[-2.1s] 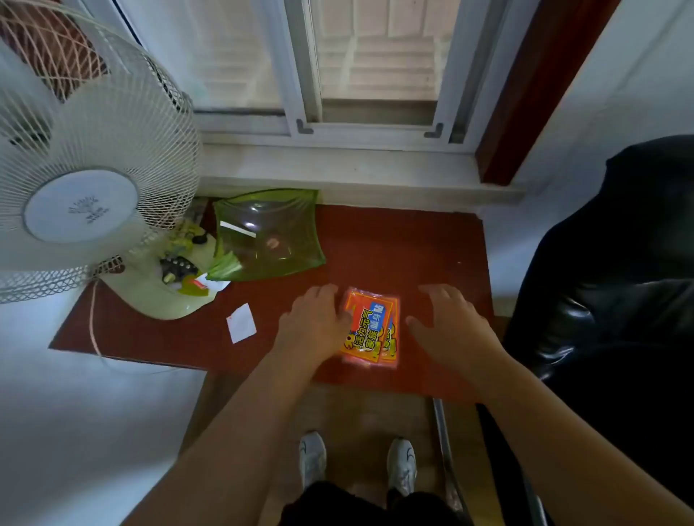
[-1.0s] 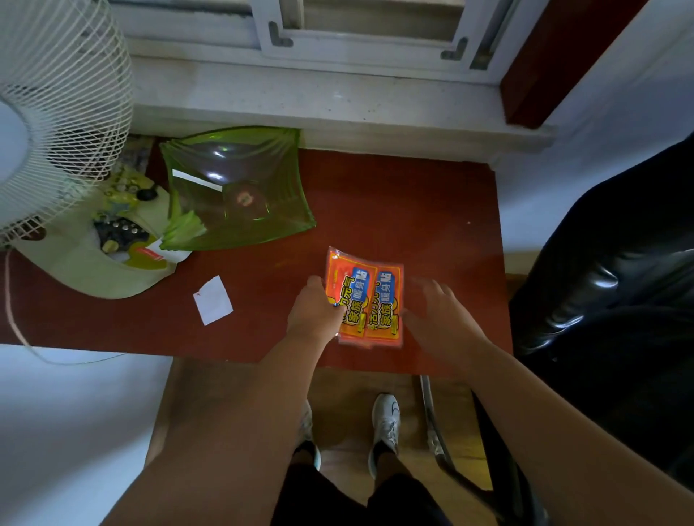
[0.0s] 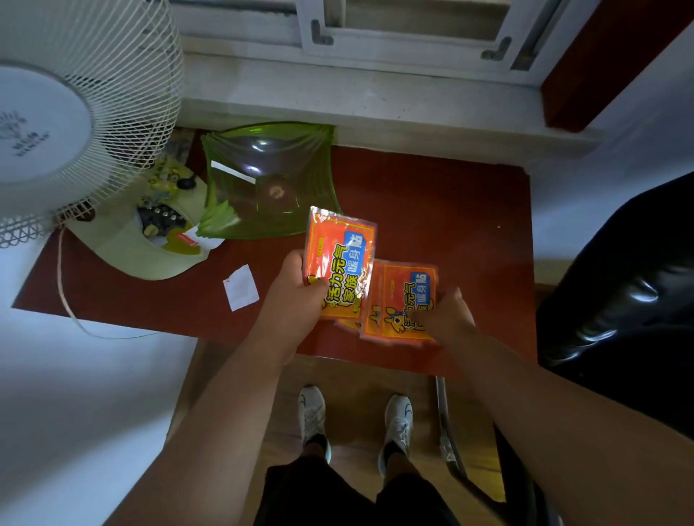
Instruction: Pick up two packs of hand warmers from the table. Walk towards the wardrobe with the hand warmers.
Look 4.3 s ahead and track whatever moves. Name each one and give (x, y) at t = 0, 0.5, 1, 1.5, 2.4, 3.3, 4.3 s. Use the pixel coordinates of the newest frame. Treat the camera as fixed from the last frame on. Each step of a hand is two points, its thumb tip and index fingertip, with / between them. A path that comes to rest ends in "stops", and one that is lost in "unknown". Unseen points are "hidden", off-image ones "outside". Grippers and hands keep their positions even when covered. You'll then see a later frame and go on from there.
orange hand warmer pack: (339, 265) (362, 217) (484, 130) (523, 92) outside hidden hidden
orange hand warmer pack: (400, 302) (462, 252) (678, 140) outside hidden hidden hidden
left hand: (328, 278)/(330, 256) (344, 236)/(352, 205) (462, 140)/(458, 96) (506, 87)/(525, 45) unknown
right hand: (408, 315)/(434, 302) (469, 264)/(478, 251) (673, 146)/outside outside unknown

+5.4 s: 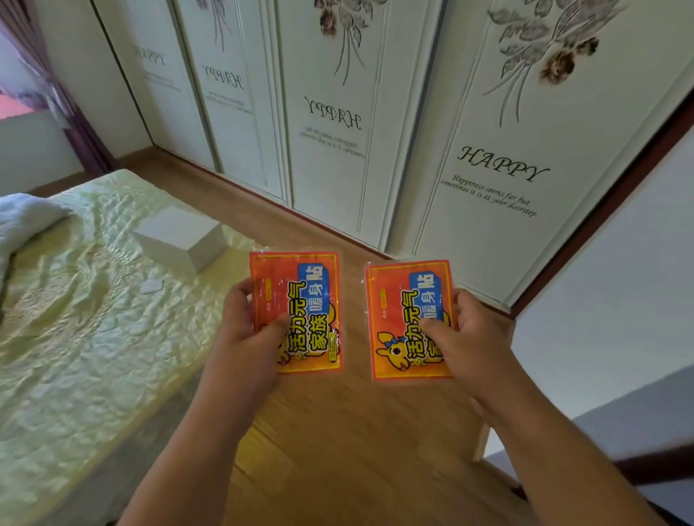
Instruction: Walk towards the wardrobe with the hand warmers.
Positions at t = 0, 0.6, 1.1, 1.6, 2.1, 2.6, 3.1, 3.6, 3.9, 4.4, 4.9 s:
orange hand warmer pack: (297, 311) (271, 223) (291, 158) (286, 118) (288, 96) (297, 78) (285, 76) (250, 57) (230, 57) (207, 42) (229, 38)
orange hand warmer pack: (412, 319) (362, 232) (353, 163) (341, 123) (336, 107) (333, 75) (326, 78) (288, 62) (261, 57) (232, 44) (249, 43)
left hand: (288, 318)/(275, 280) (261, 228)/(256, 197) (282, 161)/(279, 138) (280, 121)/(278, 104) (283, 100)/(281, 81) (291, 83)/(288, 63) (281, 79)/(277, 64) (247, 60)/(243, 46) (226, 60)/(222, 47) (204, 44)/(199, 34) (226, 40)/(224, 30)
right hand: (419, 311)/(421, 296) (369, 227)/(371, 219) (357, 159)/(359, 153) (345, 119)/(348, 115) (339, 105)/(341, 99) (335, 74)/(335, 68) (328, 78)/(327, 72) (290, 61)/(290, 56) (263, 56)/(262, 53) (234, 44)/(233, 41) (251, 44)/(251, 38)

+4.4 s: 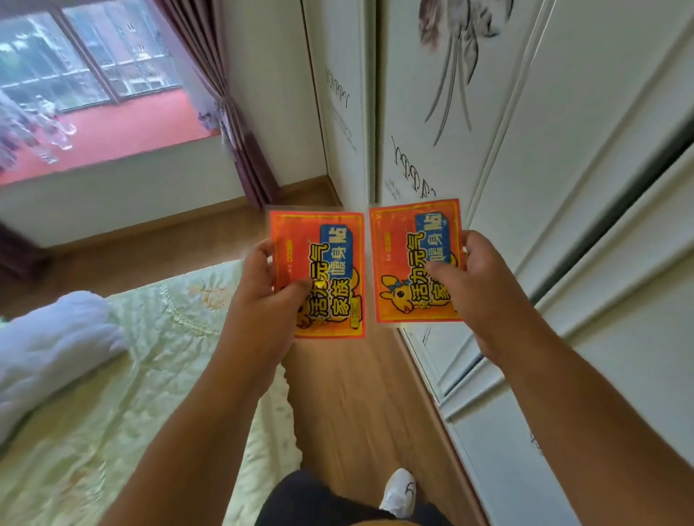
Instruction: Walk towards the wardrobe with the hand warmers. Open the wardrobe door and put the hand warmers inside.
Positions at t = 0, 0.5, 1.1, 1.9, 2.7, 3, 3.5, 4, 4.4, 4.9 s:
orange hand warmer pack: (317, 273) (429, 210) (466, 196) (497, 227) (480, 193) (478, 194) (481, 199) (502, 219) (540, 252) (577, 292)
orange hand warmer pack: (419, 261) (496, 240) (513, 245) (559, 247) hidden hidden hidden hidden hidden hidden
white floral sliding wardrobe door: (634, 336) (634, 336) (634, 336) (634, 336) (634, 336) outside outside outside hidden hidden
left hand: (303, 279)/(298, 247) (415, 213)/(422, 180) (455, 193)/(474, 167) (500, 213)/(510, 201) (465, 185)/(473, 155) (464, 185)/(473, 157) (468, 188)/(478, 162) (491, 205)/(501, 179) (525, 238)/(541, 210) (562, 276)/(581, 245)
right hand: (427, 261)/(429, 248) (502, 242)/(511, 226) (515, 254)/(535, 235) (525, 233)/(548, 224) (581, 178)/(664, 138) (574, 218)/(665, 148) (598, 243)/(674, 175) (639, 286)/outside outside outside

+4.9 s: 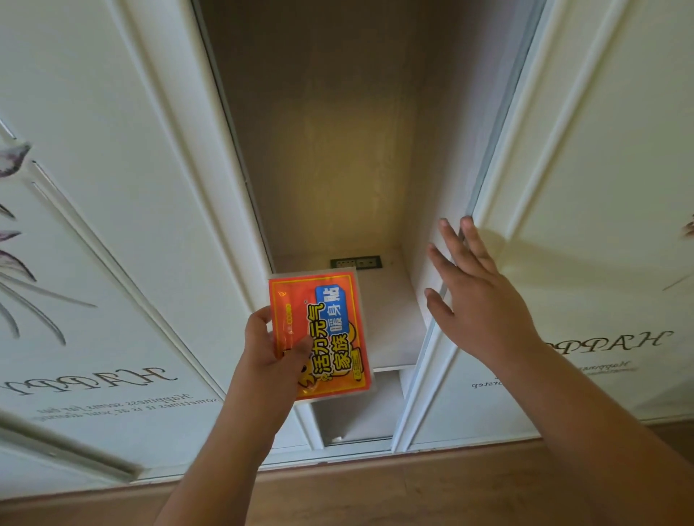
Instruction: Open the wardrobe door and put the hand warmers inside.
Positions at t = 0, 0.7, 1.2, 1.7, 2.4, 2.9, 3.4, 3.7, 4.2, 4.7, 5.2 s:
orange hand warmer pack: (319, 335) (376, 328) (397, 326) (409, 329) (389, 340) (385, 333) (401, 338) (408, 341) (412, 339) stops
white floral sliding wardrobe door: (607, 228) (673, 227) outside outside stops
left hand: (302, 336)/(288, 312) (366, 325)/(358, 305) (391, 328)/(381, 303) (406, 331)/(391, 299) (370, 352)/(364, 328) (368, 353)/(367, 323) (395, 358)/(381, 333) (402, 353)/(390, 334) (404, 351)/(397, 337) (390, 340)/(384, 322) (382, 298)/(378, 283)
right hand: (430, 288)/(433, 250) (491, 288)/(496, 246) (505, 292)/(511, 249) (449, 339)/(443, 330) (416, 339)/(411, 331) (406, 334)/(410, 321) (418, 344)/(414, 325) (416, 351)/(409, 351) (416, 352)/(410, 351) (418, 340)/(418, 327) (433, 301)/(442, 279)

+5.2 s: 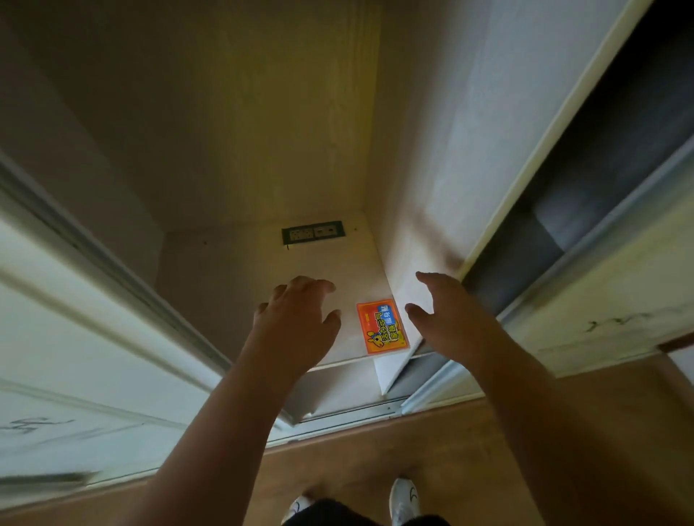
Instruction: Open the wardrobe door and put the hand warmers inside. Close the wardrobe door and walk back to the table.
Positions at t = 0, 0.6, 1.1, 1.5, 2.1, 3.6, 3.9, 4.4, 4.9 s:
left hand: (338, 308)/(333, 282) (388, 346)/(392, 310) outside outside outside outside outside outside outside
right hand: (406, 305)/(417, 270) (492, 403)/(555, 358) outside outside unknown

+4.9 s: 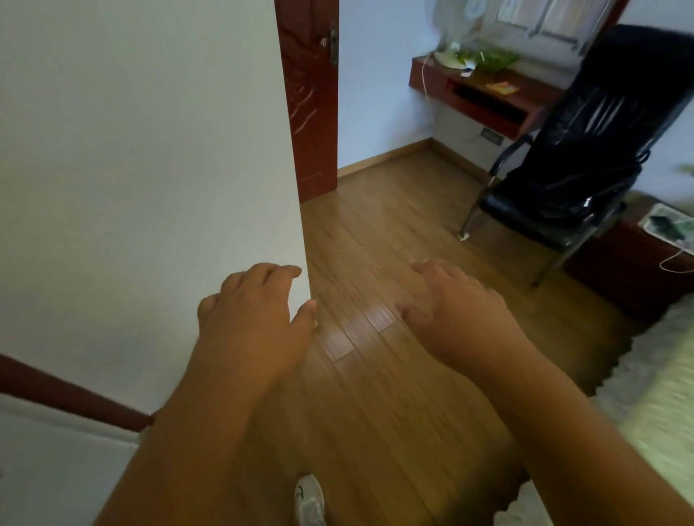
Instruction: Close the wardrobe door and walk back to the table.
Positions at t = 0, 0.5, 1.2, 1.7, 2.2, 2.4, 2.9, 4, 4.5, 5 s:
left hand: (318, 298)/(295, 263) (326, 253)/(314, 228) (372, 169)/(357, 149) (418, 148)/(407, 132) (452, 122)/(449, 113) (450, 105)/(447, 100) (418, 88)/(416, 83) (444, 50)/(439, 46) (449, 33)/(447, 29) (445, 30)/(444, 27)
right hand: (395, 301)/(413, 255) (388, 266)/(414, 236) (416, 178)/(433, 153) (463, 149)/(479, 131) (492, 133)/(512, 121) (487, 115)/(508, 104) (448, 93)/(464, 84) (465, 51)/(473, 44) (468, 35)/(478, 30) (464, 32)/(475, 28)

